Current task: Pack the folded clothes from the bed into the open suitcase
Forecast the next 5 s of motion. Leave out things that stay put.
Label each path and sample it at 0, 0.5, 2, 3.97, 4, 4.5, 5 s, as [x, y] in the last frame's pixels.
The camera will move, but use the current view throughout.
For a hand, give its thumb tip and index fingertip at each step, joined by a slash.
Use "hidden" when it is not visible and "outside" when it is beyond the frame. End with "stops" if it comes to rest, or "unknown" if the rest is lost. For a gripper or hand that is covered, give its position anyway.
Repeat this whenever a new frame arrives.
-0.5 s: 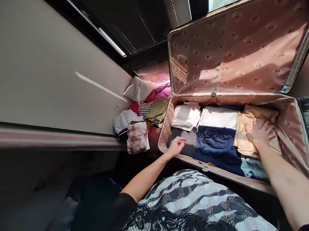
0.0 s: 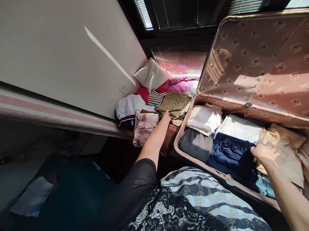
olive green shorts: [174, 104] [173, 103] [171, 103] [242, 158] [241, 157] [237, 159] [238, 159]
right hand: [252, 144]/[256, 136] [208, 120]/[208, 115] [171, 114]/[174, 108] [253, 163]/[244, 161] [253, 163]/[244, 161] [246, 172]/[248, 155] [239, 169]/[242, 155]

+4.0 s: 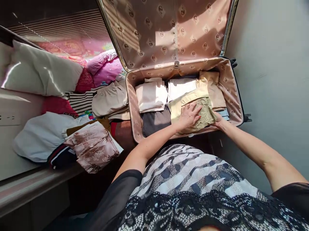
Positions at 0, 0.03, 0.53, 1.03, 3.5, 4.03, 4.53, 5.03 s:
cream drawstring shorts: [110, 99] [110, 99] [110, 99] [110, 99] [164, 109] [164, 120] [162, 120] [167, 121]
left hand: [198, 117]/[201, 107] [199, 118]/[202, 109] [192, 120]/[196, 104] [193, 111]/[193, 107] [148, 120]/[152, 121] [140, 120]/[146, 113] [128, 106]/[130, 105] [128, 115]/[133, 111]
right hand: [200, 111]/[195, 112] [200, 111]/[195, 112] [200, 119]/[197, 106] [195, 120]/[194, 108] [174, 122]/[171, 124] [176, 131]/[170, 132] [177, 129]/[173, 131] [181, 126]/[176, 125]

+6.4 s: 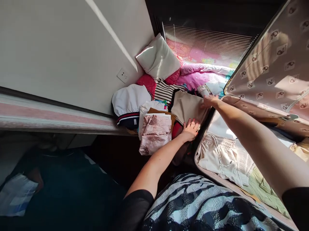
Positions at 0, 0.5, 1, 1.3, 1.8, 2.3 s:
beige folded trousers: [187, 107] [186, 108] [192, 115] [259, 109] outside outside
left hand: [197, 132]/[198, 122] [193, 127]/[195, 122] [176, 104]/[177, 105] [209, 96]/[206, 96] outside [288, 141]/[288, 136]

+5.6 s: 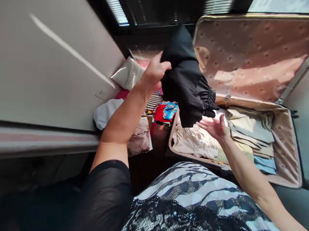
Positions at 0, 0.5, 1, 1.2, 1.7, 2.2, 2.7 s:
black elastic-waist shorts: [187, 80] [218, 143] [200, 116] stops
left hand: [168, 71]/[175, 58] [203, 136]/[202, 132] [192, 120]/[189, 108] [198, 125]/[196, 113] [194, 112]/[192, 105] [192, 137]/[194, 131] [137, 142]/[128, 135]
right hand: [221, 113]/[207, 114] [241, 139]/[238, 141] unknown

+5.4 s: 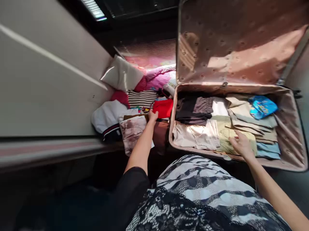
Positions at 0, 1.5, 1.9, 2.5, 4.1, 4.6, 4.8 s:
red garment: hidden [161, 104] [151, 95] [180, 111] [217, 104] stops
right hand: [229, 135]/[230, 132] [192, 131]/[195, 130] [183, 127]/[186, 126] [195, 113]/[187, 114] [209, 120]/[212, 114] [210, 129]/[212, 125] [205, 128]/[207, 124]

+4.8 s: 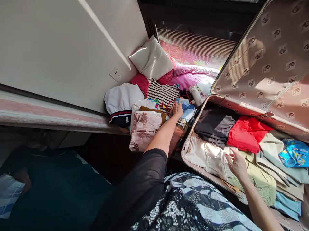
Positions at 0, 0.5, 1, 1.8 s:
light blue underwear: [186, 109] [185, 109] [186, 109] [206, 108]
right hand: [225, 153]/[227, 149] [215, 141]/[215, 136] [217, 147]/[218, 142] [221, 132]/[216, 128]

